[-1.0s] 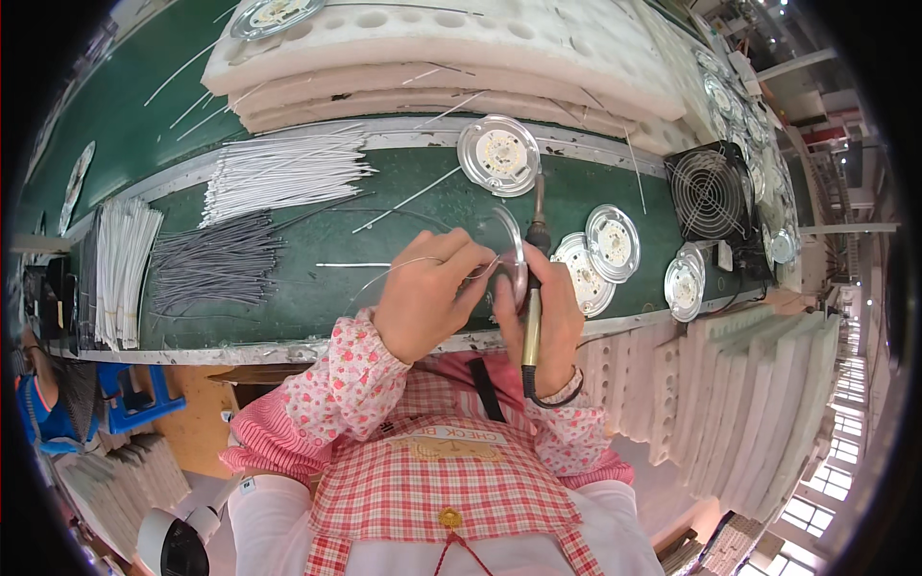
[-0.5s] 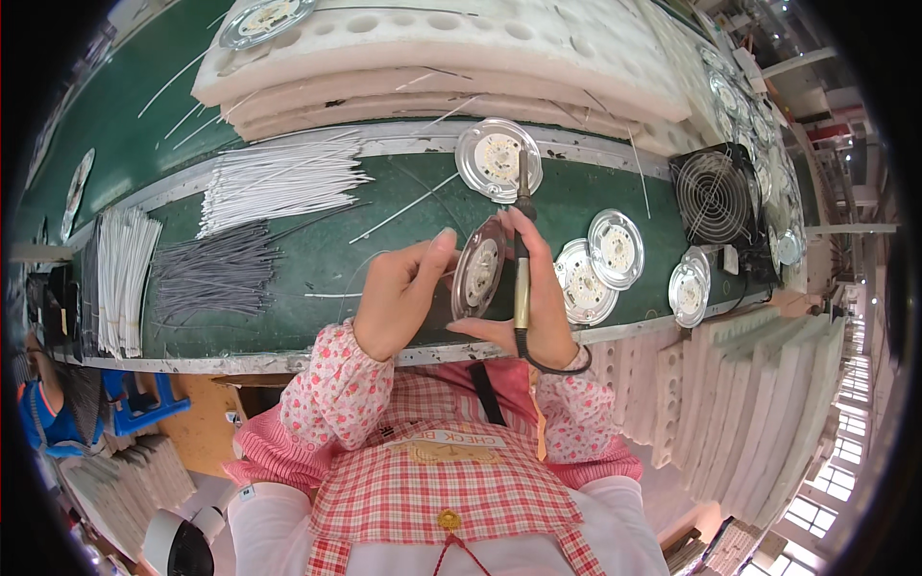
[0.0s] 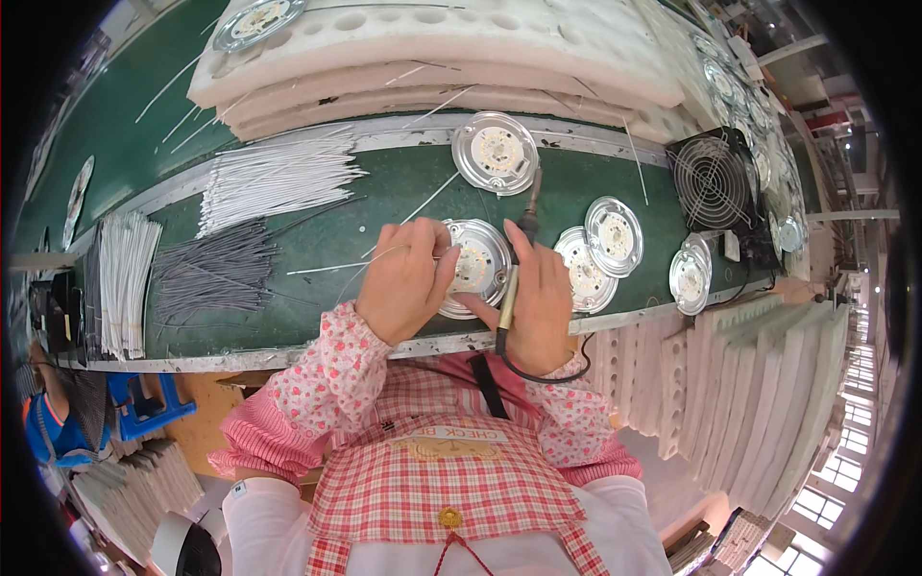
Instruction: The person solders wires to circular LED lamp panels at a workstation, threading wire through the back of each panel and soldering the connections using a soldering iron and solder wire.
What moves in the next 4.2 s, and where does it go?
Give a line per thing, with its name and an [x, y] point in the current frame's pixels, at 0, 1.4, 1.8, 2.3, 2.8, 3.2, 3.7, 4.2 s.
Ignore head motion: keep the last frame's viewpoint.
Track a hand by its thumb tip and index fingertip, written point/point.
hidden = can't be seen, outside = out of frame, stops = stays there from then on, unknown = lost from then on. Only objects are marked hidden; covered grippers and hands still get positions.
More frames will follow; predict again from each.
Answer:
soldering iron: [516, 266] [539, 333] [580, 333] [630, 253] [638, 284] [548, 261] [525, 265] [517, 271]
round silver LED panel: [471, 268] [465, 264] [471, 269] [516, 225] [503, 213] [501, 203] stops
round silver LED panel: [614, 236] [614, 236] [614, 236] [607, 227] [606, 255] [502, 256] [483, 256] [477, 266]
thin silver solder wire: [372, 259] [376, 295] [367, 293] [450, 251] [440, 224] [245, 300] [346, 265] [337, 272]
white lead wire: [343, 266] [338, 270] [341, 266] [366, 263] [393, 261] [416, 259] hidden hidden
gray lead wire: hidden hidden hidden hidden hidden [314, 289] [438, 262] [437, 270]
left hand: [451, 261]/[441, 234] [428, 291]/[453, 255] [444, 328]/[460, 262] [529, 277]/[507, 215] [508, 249]/[496, 208] [311, 299]/[309, 289] [452, 270]/[452, 254] [453, 276]/[457, 260]
right hand: [477, 292]/[511, 228] [533, 315]/[514, 305] [561, 315]/[544, 297] [590, 256]/[633, 207] [584, 290]/[645, 234] [486, 299]/[532, 218] [516, 295]/[513, 207] [520, 299]/[496, 219]

